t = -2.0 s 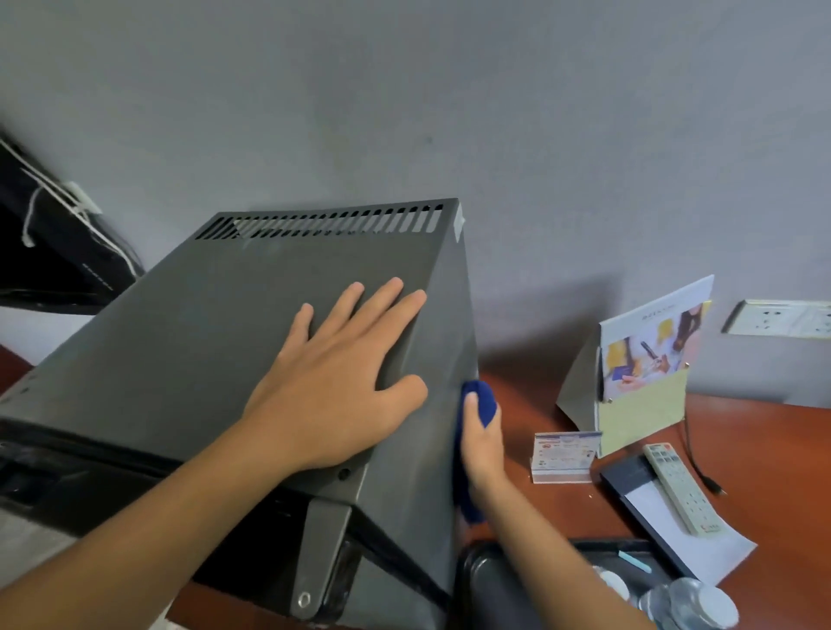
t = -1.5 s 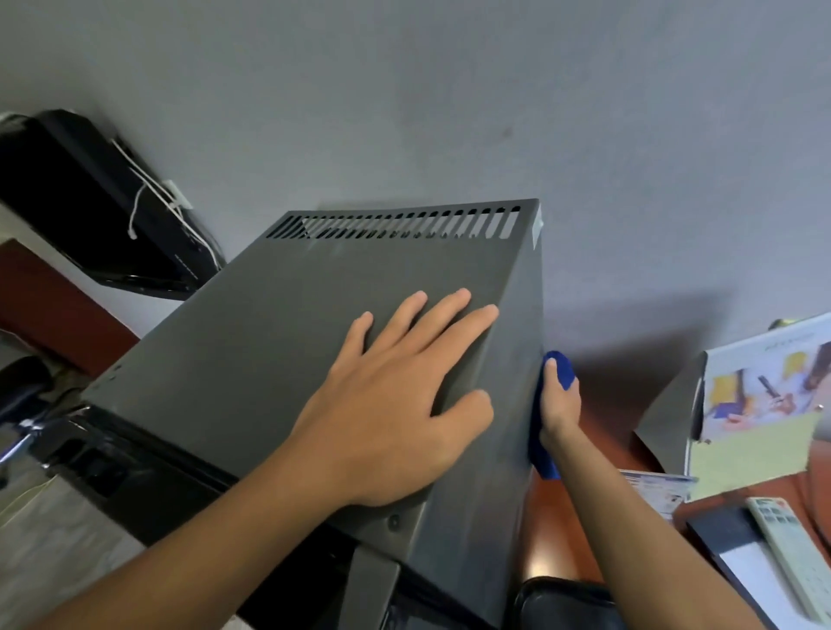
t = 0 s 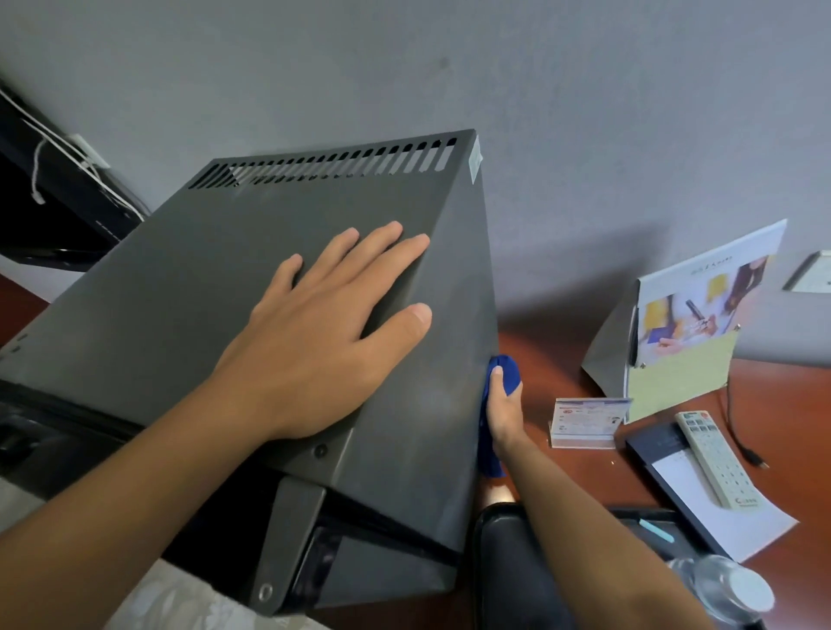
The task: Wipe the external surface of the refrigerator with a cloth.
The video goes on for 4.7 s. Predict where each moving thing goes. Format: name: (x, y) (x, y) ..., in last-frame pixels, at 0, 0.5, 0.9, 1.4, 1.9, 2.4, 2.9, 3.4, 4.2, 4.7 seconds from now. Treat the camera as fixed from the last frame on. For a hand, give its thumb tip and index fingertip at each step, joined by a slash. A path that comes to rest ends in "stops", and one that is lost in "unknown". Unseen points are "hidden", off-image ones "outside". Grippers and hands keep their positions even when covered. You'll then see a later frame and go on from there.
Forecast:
blue cloth: (496, 403) (478, 482) (457, 601) outside outside outside outside (563, 604) (492, 428) (440, 431)
black tray with water bottles: (597, 582) (597, 582) (597, 582) (597, 582) (602, 595) (653, 600) (745, 629) (755, 623) stops
left hand: (423, 299)/(428, 224) (420, 312)/(425, 229) (413, 321)/(420, 248) outside (500, 628)/(496, 622) (516, 592)/(532, 573) (599, 596)/(611, 584) outside/(619, 610) (438, 386)/(431, 246) (436, 335)/(416, 241)
right hand: (494, 365)/(505, 368) (480, 442)/(489, 438) (455, 539)/(463, 513) outside outside (577, 626)/(579, 609) outside/(677, 620) (568, 537)/(565, 527) (494, 395)/(499, 389) (401, 456)/(458, 385)

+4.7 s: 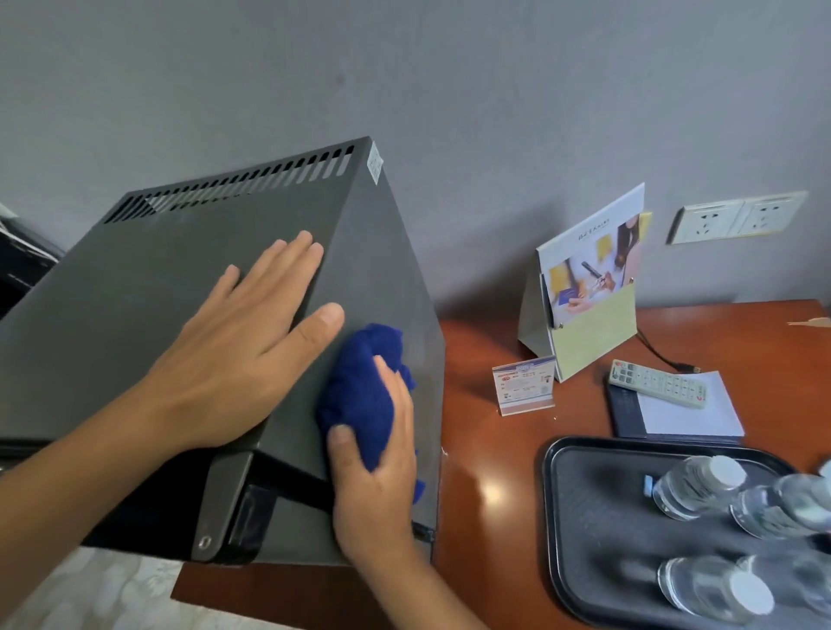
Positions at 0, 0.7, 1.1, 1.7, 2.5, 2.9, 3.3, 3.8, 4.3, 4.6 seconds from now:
blue cloth: (364, 396) (351, 379) (432, 440) (442, 364) (442, 326) (428, 276) (345, 411) (437, 481) (345, 547) outside
left hand: (329, 305)/(316, 235) (309, 294)/(322, 239) (308, 291)/(324, 236) (285, 301)/(322, 231) (299, 317)/(334, 241) (328, 256)/(336, 227) (310, 274)/(329, 231) (318, 280)/(328, 229) (300, 372)/(318, 303) (85, 629)/(144, 500)
right hand: (329, 421)/(376, 356) (321, 431)/(366, 353) (399, 430)/(425, 398) (439, 346)/(439, 328) (437, 304)/(440, 306) (421, 259)/(421, 259) (293, 455)/(329, 378) (428, 466)/(440, 453) (329, 508)/(359, 428) outside

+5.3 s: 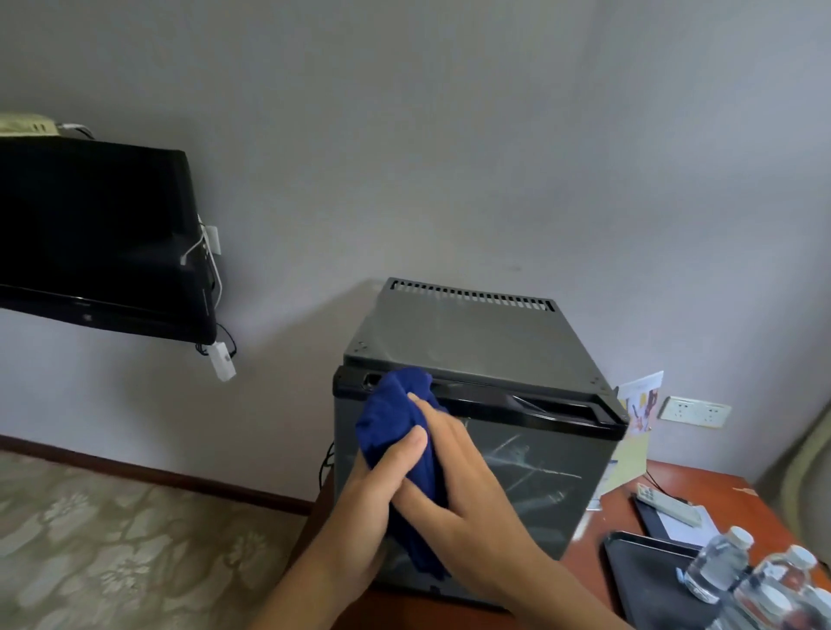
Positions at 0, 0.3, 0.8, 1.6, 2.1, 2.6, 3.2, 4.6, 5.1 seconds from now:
blue cloth: (400, 435) (455, 326) (488, 342) (472, 311) (342, 315) (328, 322) (328, 317) (305, 327) (383, 291)
left hand: (427, 446)/(434, 408) (390, 346)/(399, 341) (338, 337)/(371, 336) (312, 339)/(339, 343) (314, 315)/(325, 312) (348, 341)/(358, 340) (333, 355)/(344, 354) (300, 322)/(311, 320) (375, 276)/(387, 281)
right hand: (388, 470)/(404, 391) (442, 323)/(457, 279) (474, 337)/(496, 328) (459, 302)/(481, 290) (342, 335)/(342, 296) (333, 328)/(338, 293) (331, 322)/(333, 293) (374, 294)/(397, 285) (380, 304)/(389, 296)

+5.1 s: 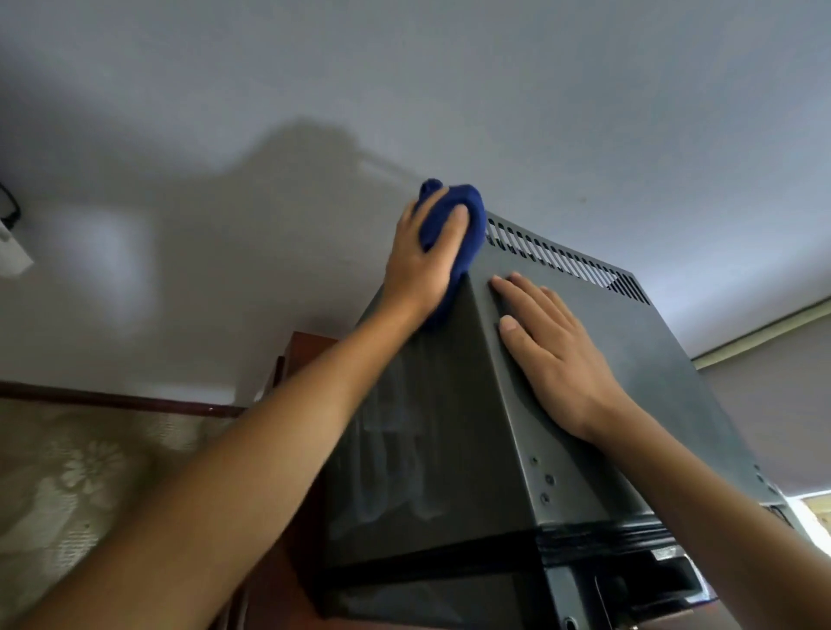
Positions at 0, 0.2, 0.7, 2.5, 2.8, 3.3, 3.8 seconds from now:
blue cloth: (452, 236) (446, 228) (448, 459) (447, 344) (416, 245) (415, 289) (413, 339)
left hand: (457, 211)/(451, 208) (455, 203)/(447, 215) (476, 485)/(442, 399) (475, 353)/(450, 291) (425, 240)/(424, 224) unknown
right hand: (508, 316)/(494, 275) (505, 313)/(495, 272) (497, 317)/(489, 281) (483, 271)/(482, 235) (473, 268)/(482, 232) (469, 277)/(483, 239) (470, 276)/(480, 235)

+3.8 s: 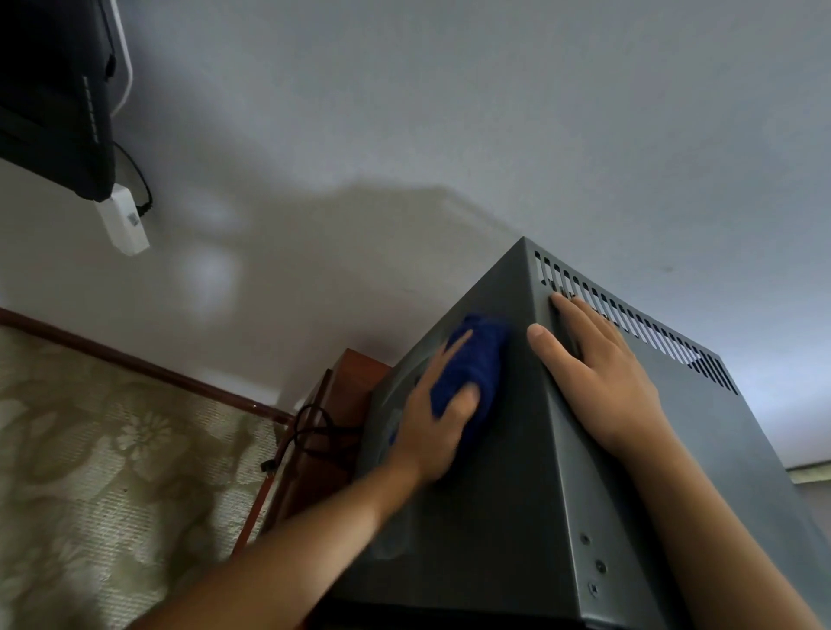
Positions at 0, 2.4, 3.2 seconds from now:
blue cloth: (467, 377) (423, 520) (433, 368)
left hand: (478, 383)/(480, 343) (426, 525)/(412, 473) (443, 379)/(440, 366)

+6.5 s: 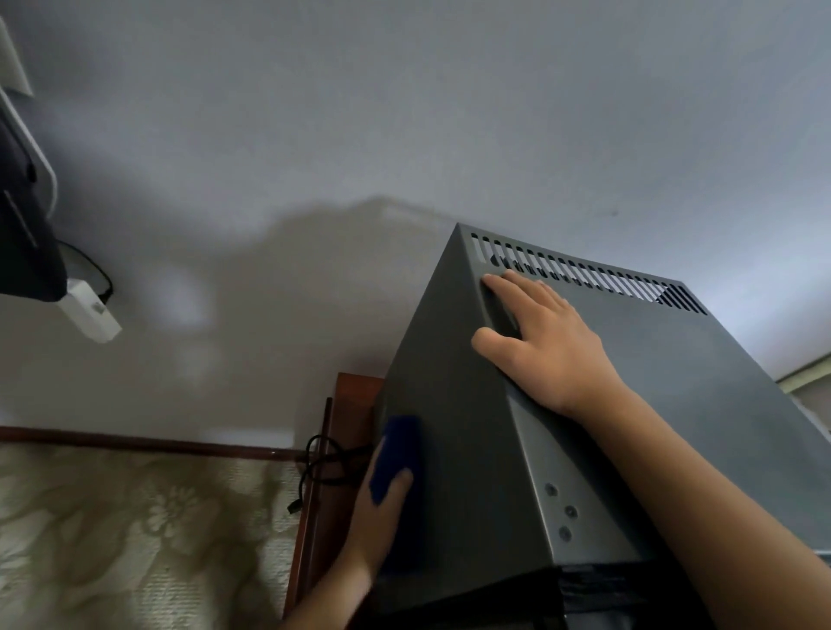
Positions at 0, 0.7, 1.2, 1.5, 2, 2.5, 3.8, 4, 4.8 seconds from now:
blue cloth: (399, 474) (386, 439) (393, 536) (391, 393) (386, 395) (378, 570) (431, 487) (493, 462) (370, 538)
left hand: (417, 462)/(392, 444) (394, 438)/(388, 428) (418, 520)/(392, 475) (405, 377)/(393, 368) (399, 377)/(388, 374) (399, 550)/(383, 520) (458, 495)/(420, 442) (553, 466)/(479, 381) (381, 526)/(377, 518)
right hand: (478, 327)/(484, 268) (481, 320)/(484, 269) (470, 359)/(442, 311) (468, 363)/(430, 331) (444, 397)/(453, 413) (432, 410)/(437, 430) (425, 374)/(415, 394) (505, 295)/(484, 253) (514, 292)/(489, 294)

